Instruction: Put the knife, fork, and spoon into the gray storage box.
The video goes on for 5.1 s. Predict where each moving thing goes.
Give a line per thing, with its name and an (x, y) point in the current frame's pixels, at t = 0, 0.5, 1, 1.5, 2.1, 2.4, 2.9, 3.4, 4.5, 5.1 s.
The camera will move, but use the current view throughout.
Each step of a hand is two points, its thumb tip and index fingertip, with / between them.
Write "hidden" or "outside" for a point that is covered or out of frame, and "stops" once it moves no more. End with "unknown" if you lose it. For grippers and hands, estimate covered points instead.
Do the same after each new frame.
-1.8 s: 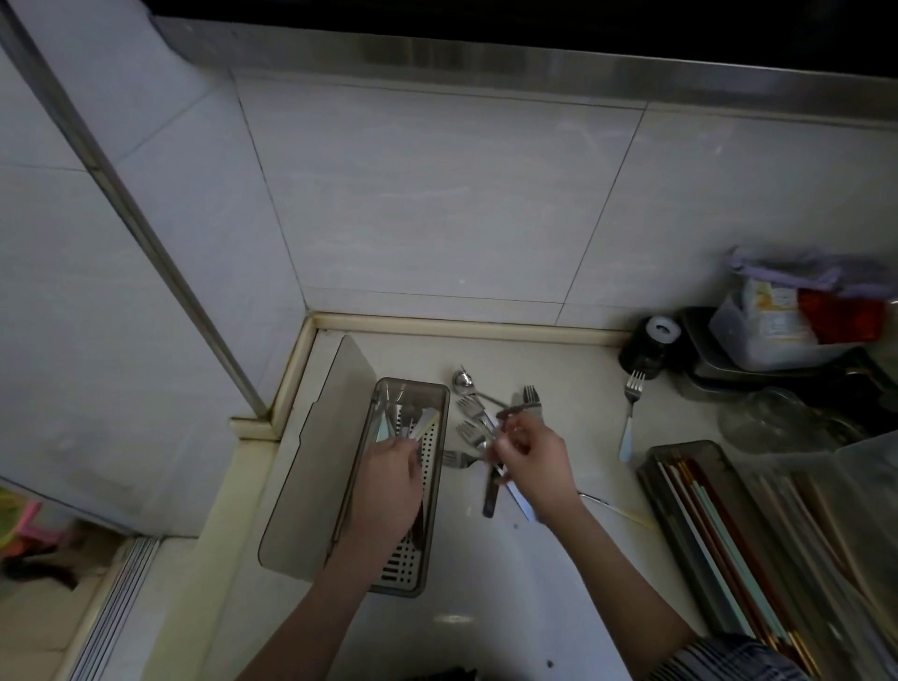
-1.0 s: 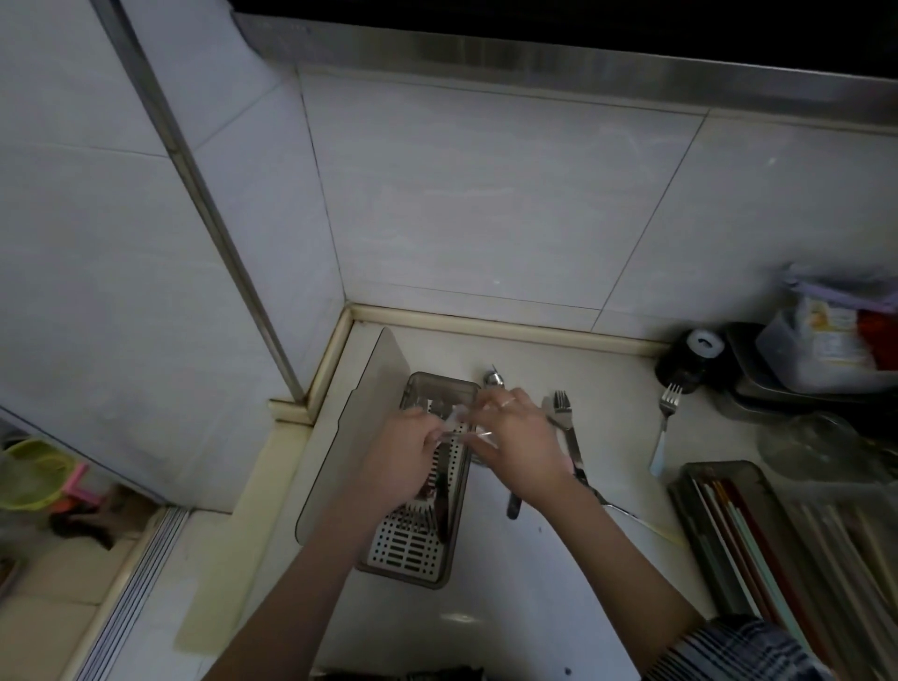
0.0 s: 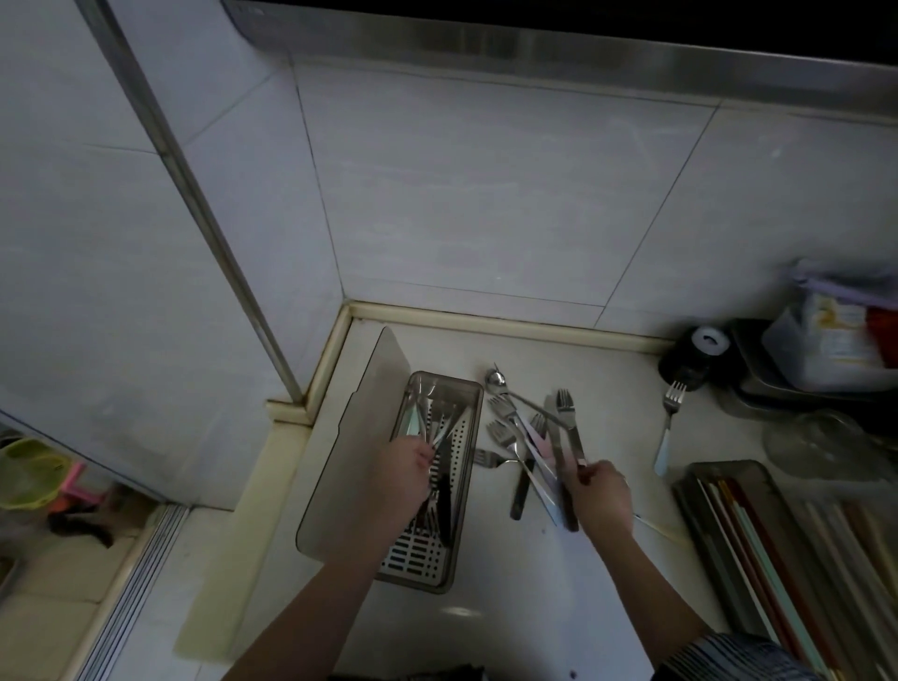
fork with pale yellow handle: (640, 520) (633, 525) (617, 521) (565, 467) (464, 428) (434, 448) (439, 429) stops
fork with pale blue handle: (522, 462) (522, 462) (522, 462) (522, 462) (522, 462) (522, 462) (523, 462) (543, 448) (512, 453) (430, 450)
fork with pale blue handle: (522, 434) (522, 434) (522, 434) (522, 434) (522, 434) (522, 434) (522, 434) (537, 436) (519, 468) (512, 459)
left hand: (413, 459)/(430, 453) (421, 473)/(433, 462) (430, 467)/(450, 461) (536, 458)/(542, 438) (426, 457)/(423, 458) (419, 483)/(422, 481) (441, 471)/(434, 466) (454, 455)/(456, 457) (507, 442)/(509, 452) (421, 475)/(437, 459)
right hand: (565, 465)/(576, 478) (556, 470)/(570, 480) (582, 511)/(590, 492) (570, 465)/(559, 462) (534, 438)/(539, 414) (534, 466)/(540, 450) (536, 475)/(555, 455) (556, 463)/(551, 461) (526, 450)/(514, 435) (535, 483)/(543, 473)

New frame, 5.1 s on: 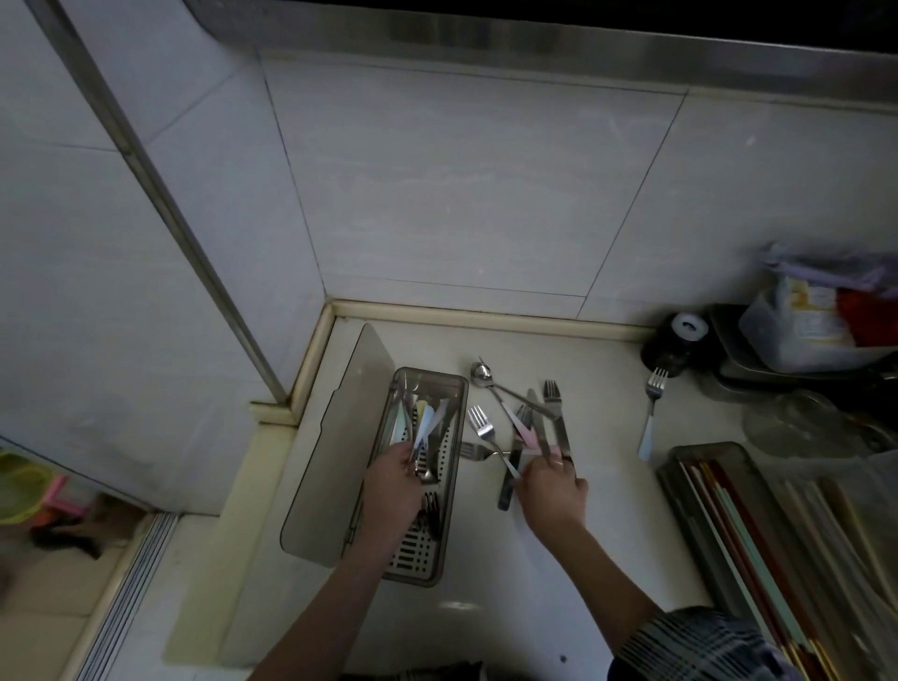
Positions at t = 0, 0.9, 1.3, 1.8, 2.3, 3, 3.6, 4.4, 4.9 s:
fork with pale blue handle: (417, 445) (428, 431) (432, 425) (432, 425) hidden hidden hidden hidden hidden
fork with pale blue handle: (500, 451) (432, 425) (418, 434) (412, 421) hidden hidden hidden hidden hidden
steel table knife: (539, 428) (539, 428) (550, 449) (575, 451) (558, 418) (575, 412) (424, 455) hidden hidden
small round steel spoon: (516, 396) (516, 396) (516, 396) (516, 396) (516, 396) (516, 396) (481, 433) (563, 393) (462, 416)
left hand: (409, 471)/(425, 454) (444, 430)/(447, 445) (415, 477)/(408, 445) (445, 451)/(448, 431) (474, 432)/(481, 426) (510, 411)/(512, 410) (410, 463)/(422, 458) (469, 407)/(482, 377) (449, 430)/(458, 440)
right hand: (522, 474)/(530, 464) (523, 403)/(521, 404) (548, 476)/(572, 470) (572, 468)/(571, 480) (549, 437)/(527, 444) (551, 403)/(553, 387) (482, 467)/(504, 454) (611, 400)/(601, 397) (534, 397)/(533, 400)

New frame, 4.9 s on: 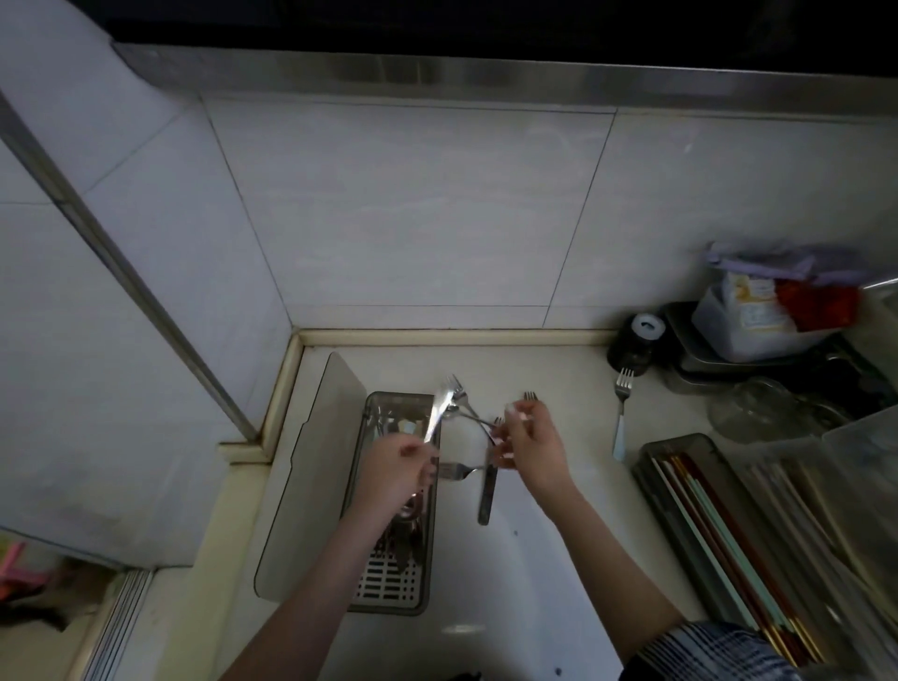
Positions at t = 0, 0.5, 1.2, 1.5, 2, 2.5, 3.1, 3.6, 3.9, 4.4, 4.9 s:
small round steel spoon: (428, 438) (395, 467) hidden hidden hidden hidden hidden hidden hidden hidden hidden
small round steel spoon: (485, 420) (485, 420) (475, 416) (480, 383) (385, 472) (382, 469) hidden hidden hidden hidden hidden
all-steel fork: (491, 472) (491, 472) (491, 472) (491, 472) (491, 472) (495, 463) (494, 443) (442, 453) (396, 479) (395, 475) hidden
left hand: (426, 451)/(435, 460) (387, 483)/(394, 448) (406, 505)/(400, 456) (381, 453)/(374, 418) (400, 474)/(409, 493) (400, 485)/(395, 496) (421, 427)/(410, 424) (439, 452)/(438, 453) (406, 464)/(402, 480) (421, 486)/(417, 442) (422, 489)/(402, 444)
right hand: (506, 409)/(505, 412) (495, 467)/(501, 451) (521, 442)/(522, 449) (529, 379)/(524, 383) (464, 407)/(460, 408) (492, 489)/(503, 489) (496, 454)/(499, 464) (452, 441)/(448, 444) (489, 434)/(489, 437) (518, 456)/(522, 462) (545, 451)/(557, 444)

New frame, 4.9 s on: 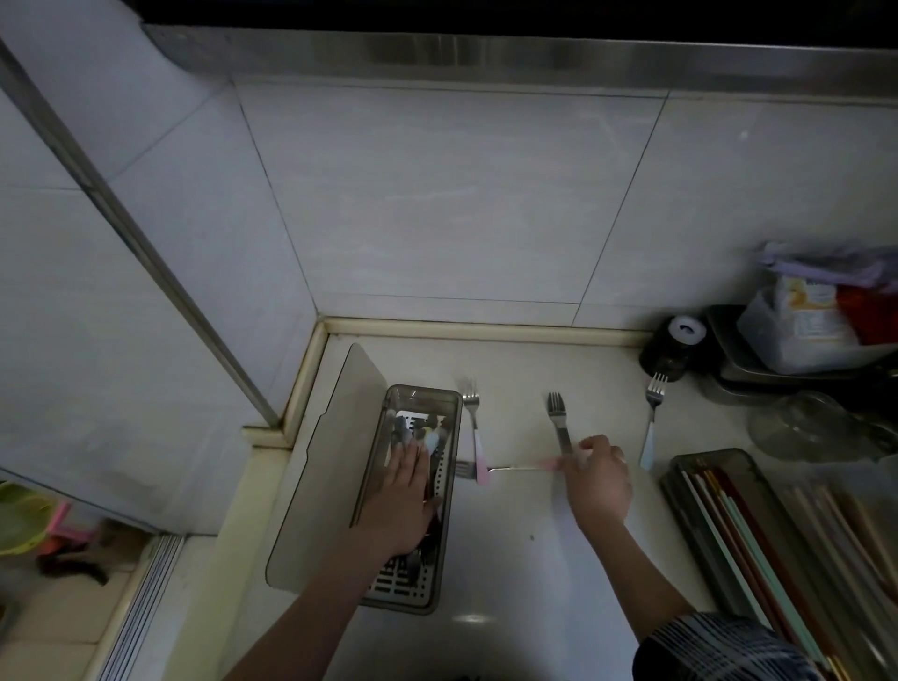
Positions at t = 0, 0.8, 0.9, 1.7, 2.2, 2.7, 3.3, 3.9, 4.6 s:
all-steel fork: (564, 440) (565, 431) (556, 416) (421, 482) (415, 482) hidden hidden hidden hidden
fork with pink handle: (507, 468) (507, 468) (507, 468) (507, 468) (506, 477) (551, 453) (472, 430) (426, 457) (432, 457)
fork with pink handle: (476, 434) (476, 434) (476, 434) (476, 434) (476, 434) (476, 434) (476, 434) (476, 434) (516, 475)
left hand: (437, 487)/(420, 440) (482, 431)/(487, 399) (498, 427)/(504, 389) (420, 484)/(438, 461) (406, 476)/(418, 447) (460, 454)/(481, 427) (464, 441)/(475, 451) (404, 482)/(423, 456) (409, 477)/(429, 461)
right hand: (567, 456)/(579, 450) (584, 430)/(580, 437) (571, 414)/(570, 422) (549, 449)/(548, 451) (524, 472)/(529, 462) (580, 457)/(573, 455) (524, 433)/(527, 401) (522, 477)/(518, 439) (550, 479)/(551, 478)

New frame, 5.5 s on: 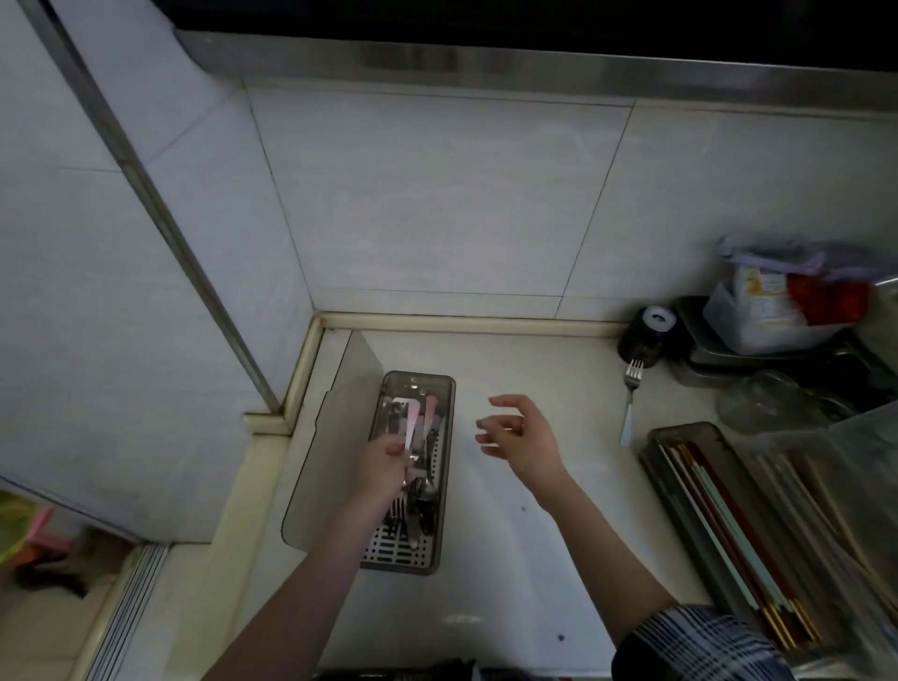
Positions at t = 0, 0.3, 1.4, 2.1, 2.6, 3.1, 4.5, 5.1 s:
fork with light blue handle: (630, 402) (630, 402) (574, 422) (565, 442) (528, 413) (508, 407) (422, 458) (423, 458)
left hand: (406, 459)/(417, 452) (412, 460)/(435, 414) (582, 436)/(577, 441) (564, 452)/(551, 448) (542, 433)/(537, 421) (511, 407)/(501, 425) (422, 468)/(411, 447) (390, 497)/(395, 455)
right hand: (488, 421)/(491, 405) (514, 439)/(511, 427) (584, 477)/(567, 448) (585, 498)/(559, 487) (555, 457)/(556, 456) (554, 389)/(540, 391) (440, 458)/(435, 410) (428, 464)/(434, 405)

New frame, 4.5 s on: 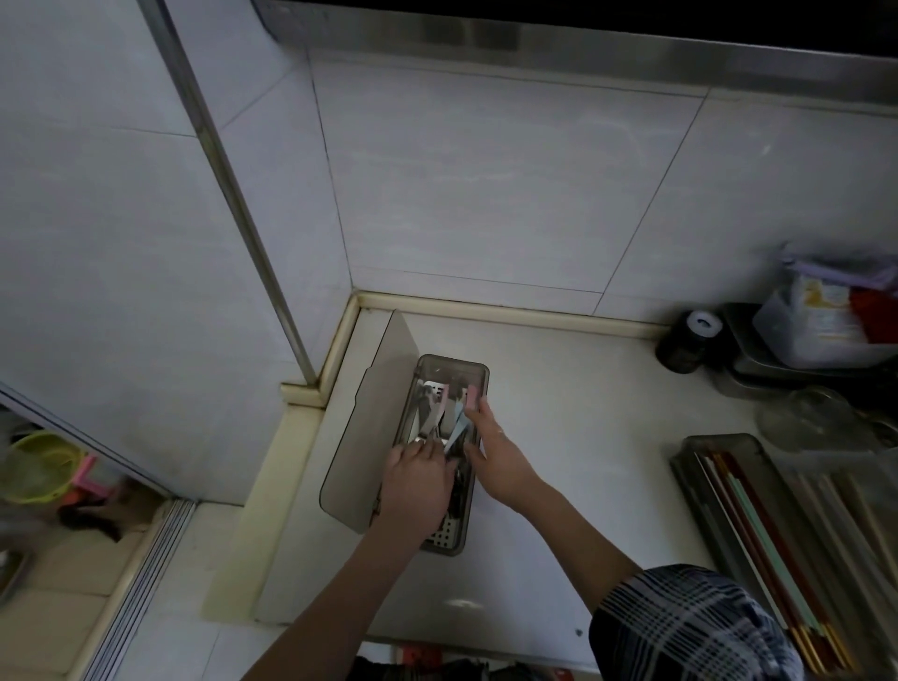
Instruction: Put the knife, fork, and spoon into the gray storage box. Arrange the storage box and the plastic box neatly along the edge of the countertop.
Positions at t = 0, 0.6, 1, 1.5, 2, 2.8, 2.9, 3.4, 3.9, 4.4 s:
gray lidded cutlery box: (436, 454) (436, 454) (446, 455) (515, 430) (512, 416) (560, 406) stops
gray lidded chopstick box: (761, 548) (761, 548) (761, 548) (761, 548) (761, 548) (761, 548) (761, 548) (796, 554) (701, 487) (657, 454)
left hand: (451, 451)/(441, 430) (419, 477)/(426, 437) (376, 438)/(356, 384) (450, 395)/(471, 379) (485, 436)/(485, 404) (543, 464)/(554, 401) (601, 478)/(638, 427) (784, 579)/(737, 544) (693, 525)/(663, 496) (647, 500)/(645, 495)
right hand: (469, 444)/(467, 396) (456, 449)/(466, 392) (469, 462)/(476, 462) (559, 411)/(556, 436) (545, 426)/(532, 400) (704, 478)/(719, 438) (788, 508)/(810, 472) outside (772, 432)/(778, 437) (689, 486)/(664, 447)

